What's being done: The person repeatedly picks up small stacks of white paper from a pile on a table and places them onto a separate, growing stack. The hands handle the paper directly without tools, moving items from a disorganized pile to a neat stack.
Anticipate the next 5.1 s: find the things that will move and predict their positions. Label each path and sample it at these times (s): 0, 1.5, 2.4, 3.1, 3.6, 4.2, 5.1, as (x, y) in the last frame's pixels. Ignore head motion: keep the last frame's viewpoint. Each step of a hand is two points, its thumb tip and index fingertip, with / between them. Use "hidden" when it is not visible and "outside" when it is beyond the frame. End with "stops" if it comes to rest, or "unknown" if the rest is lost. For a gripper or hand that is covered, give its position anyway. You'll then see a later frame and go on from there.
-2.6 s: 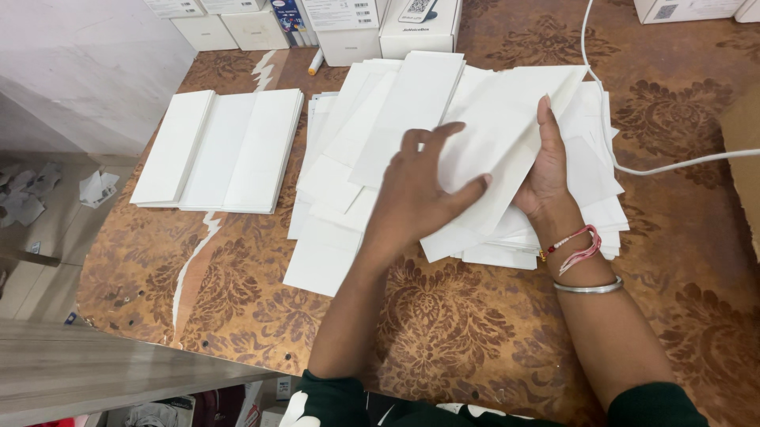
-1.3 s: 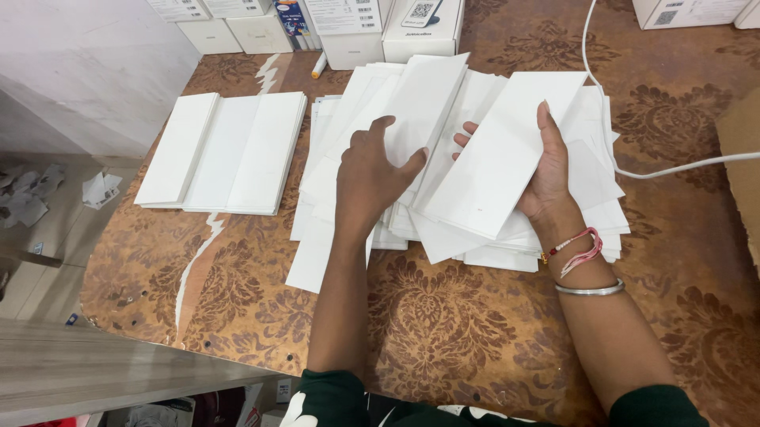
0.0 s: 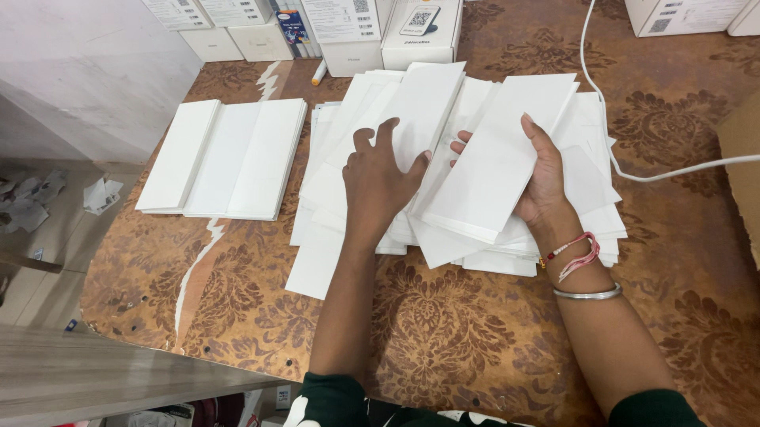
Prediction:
left hand: (430, 159)/(393, 119) (431, 161)/(396, 125) (510, 208)/(475, 169) (429, 178)/(395, 144) (480, 187)/(444, 138) (434, 180)/(401, 147) (452, 170)/(417, 123)
right hand: (529, 117)/(481, 122) (529, 123)/(481, 124) (542, 116)/(483, 122) (529, 123)/(477, 126) (533, 114)/(502, 111) (511, 144)/(475, 137) (523, 120)/(489, 122)

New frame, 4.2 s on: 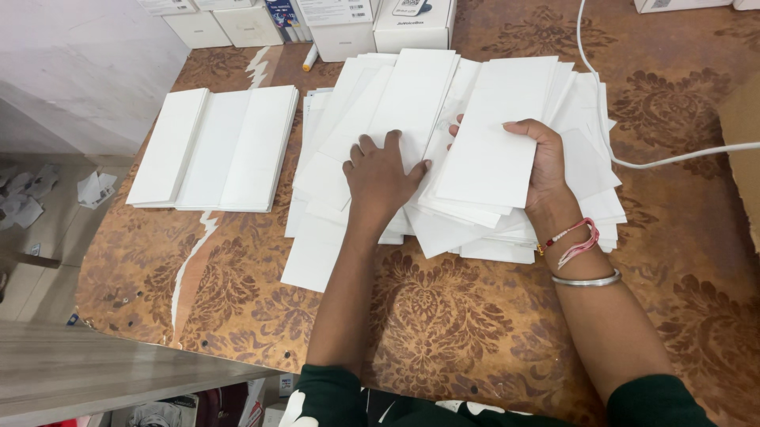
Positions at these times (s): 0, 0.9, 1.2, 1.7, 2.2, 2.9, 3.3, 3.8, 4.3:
white paper strip: hidden hidden hidden (407, 121) (424, 106) (381, 113) (373, 128) (369, 124) (359, 144)
left hand: (427, 165)/(391, 132) (443, 155)/(407, 106) (496, 193)/(479, 144) (421, 177)/(387, 138) (425, 144)/(383, 105) (411, 160)/(374, 116) (361, 200)/(335, 143) (365, 166)/(328, 134) (458, 184)/(420, 141)
right hand: (505, 126)/(468, 119) (518, 100)/(483, 103) (511, 125)/(472, 119) (502, 130)/(464, 120) (511, 109)/(471, 113) (540, 112)/(480, 101) (532, 108)/(478, 104) (523, 109)/(476, 106) (538, 95)/(502, 95)

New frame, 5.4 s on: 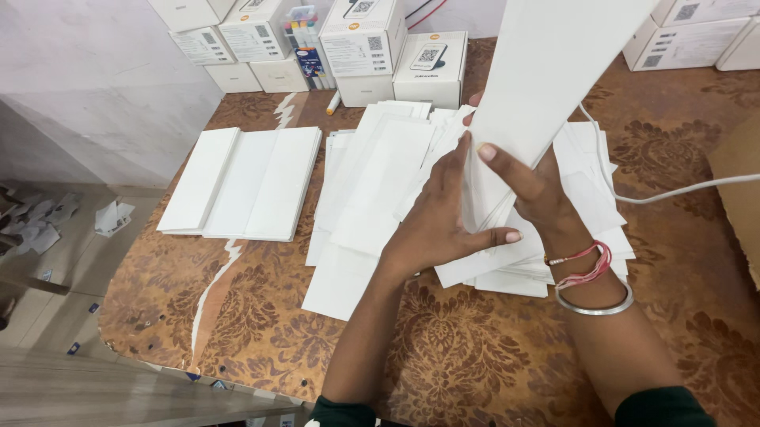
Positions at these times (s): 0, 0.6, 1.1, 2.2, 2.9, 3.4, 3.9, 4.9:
stack of white paper strips: (540, 83) (521, 102) (492, 99) (405, 163) (204, 167) (220, 164) (227, 158) (230, 177)
left hand: (520, 242)/(460, 134) (490, 231)/(452, 128) (487, 234)/(445, 140) (404, 274)/(354, 182) (231, 220)/(180, 187) (237, 196)/(201, 170) (242, 194)/(204, 174) (278, 211)/(252, 189)
right hand: (486, 153)/(485, 102) (456, 169)/(471, 108) (466, 115)/(523, 12) (453, 97)/(397, 83) (264, 256)/(254, 224) (254, 254)/(258, 223) (256, 255)/(257, 225) (266, 265)/(259, 233)

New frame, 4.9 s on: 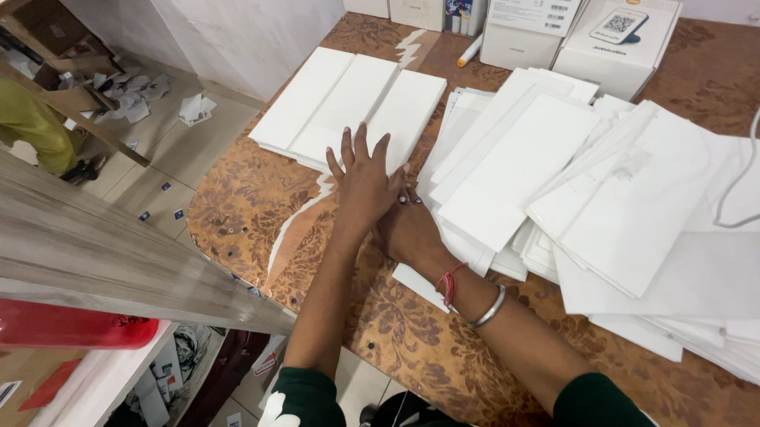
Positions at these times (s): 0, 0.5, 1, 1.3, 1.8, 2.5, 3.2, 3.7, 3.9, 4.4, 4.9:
stack of white paper strips: (641, 196) (641, 196) (641, 196) (640, 188) (647, 184) (654, 180) (728, 231) (717, 231) (709, 229) (750, 225) (721, 230)
left hand: (406, 171)/(385, 138) (510, 175)/(497, 141) (672, 286)/(646, 206) (629, 255)/(609, 188) (625, 251)/(610, 182) (656, 223)/(618, 163) (630, 250)/(603, 186) (634, 236)/(602, 177) (671, 228)/(615, 175) outside/(714, 252) (615, 247)/(588, 191)
right hand: (375, 224)/(378, 188) (554, 222)/(529, 191) outside outside outside/(755, 179) outside/(718, 181) outside/(747, 167) outside/(740, 172) outside/(733, 174) outside/(743, 175) outside/(737, 176)

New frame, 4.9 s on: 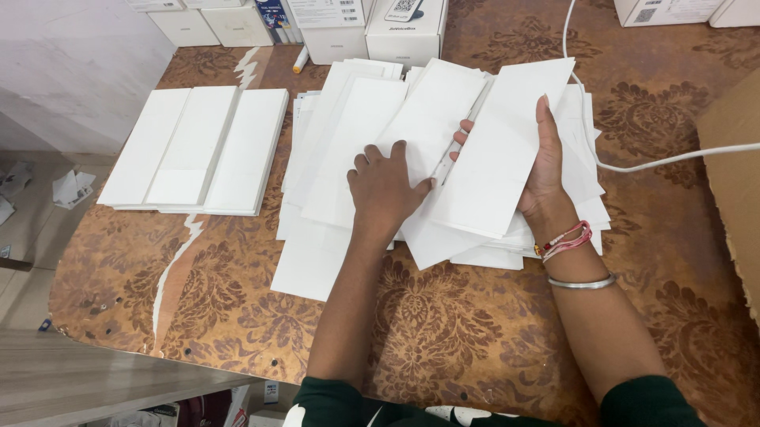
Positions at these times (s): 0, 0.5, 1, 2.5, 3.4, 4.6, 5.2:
left hand: (430, 188)/(397, 149) (436, 194)/(414, 141) (411, 172)/(396, 131) (406, 174)/(380, 127) (412, 179)/(378, 135) (386, 131)/(376, 106) (412, 235)/(385, 155)
right hand: (547, 101)/(488, 102) (548, 102)/(485, 104) (554, 104)/(492, 103) (560, 102)/(494, 99) (550, 102)/(490, 103) (546, 103)/(493, 104) (565, 103)/(495, 97)

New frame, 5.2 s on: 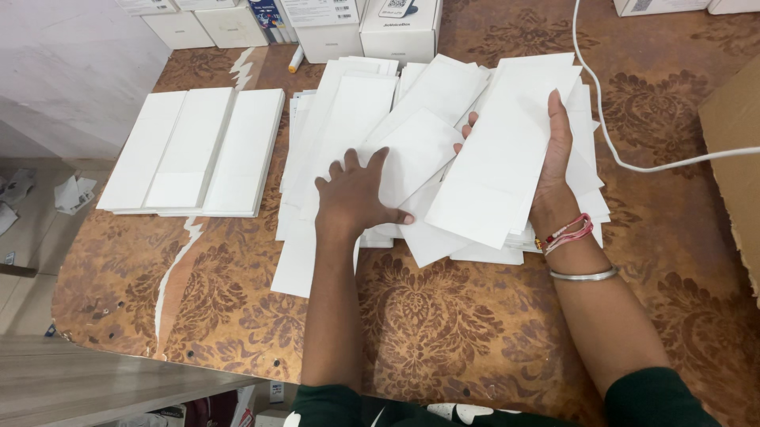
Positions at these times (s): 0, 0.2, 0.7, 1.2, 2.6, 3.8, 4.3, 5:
stack of white paper strips: (503, 149) (504, 148) (499, 149) (518, 128) (499, 138) (499, 142) (497, 147) (501, 141)
left hand: (409, 232)/(380, 152) (402, 229)/(380, 157) (452, 172)/(412, 138) (518, 226)/(491, 157) (412, 188)/(373, 142) (421, 190)/(389, 143) (436, 165)/(392, 131) (429, 180)/(387, 151)
right hand: (559, 94)/(490, 91) (572, 96)/(496, 90) (556, 90)/(489, 91) (563, 90)/(494, 89) (529, 101)/(475, 109) (532, 99)/(476, 108) (524, 100)/(477, 108) (543, 98)/(480, 98)

